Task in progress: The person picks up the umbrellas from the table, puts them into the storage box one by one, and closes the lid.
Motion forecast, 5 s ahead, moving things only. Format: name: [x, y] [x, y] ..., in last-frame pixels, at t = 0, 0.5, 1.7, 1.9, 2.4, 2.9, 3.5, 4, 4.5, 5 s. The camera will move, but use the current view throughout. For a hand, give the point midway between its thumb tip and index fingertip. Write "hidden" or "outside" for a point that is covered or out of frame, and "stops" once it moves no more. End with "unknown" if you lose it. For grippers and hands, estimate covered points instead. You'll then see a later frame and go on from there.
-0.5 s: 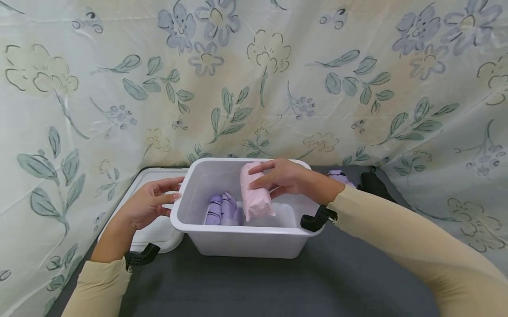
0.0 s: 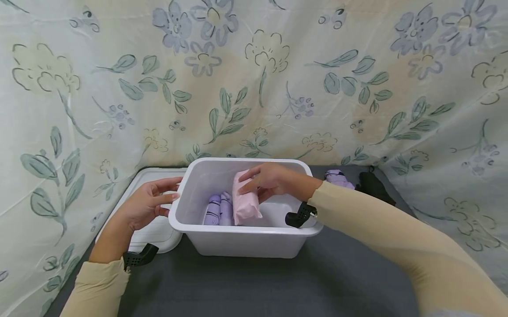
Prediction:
pink folded umbrella: [245, 198] [241, 203] [237, 209] [238, 209] [242, 210] [247, 214] stops
right hand: [240, 188] [234, 197] [232, 206] [233, 206] [237, 209] [239, 203] [246, 194] [261, 178] [296, 159] [333, 163]

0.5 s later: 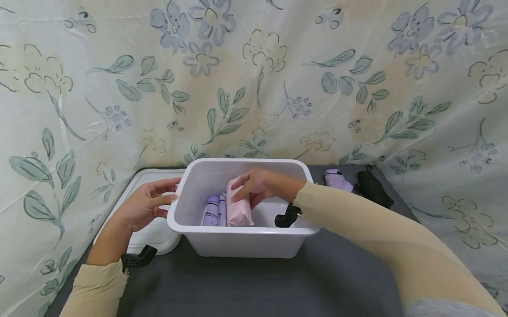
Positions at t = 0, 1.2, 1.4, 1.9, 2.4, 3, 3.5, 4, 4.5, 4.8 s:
pink folded umbrella: [239, 203] [236, 209] [236, 209] [240, 210] [245, 214] stops
right hand: [233, 197] [230, 206] [231, 206] [235, 209] [238, 203] [245, 193] [259, 178] [294, 158] [331, 163] [348, 170]

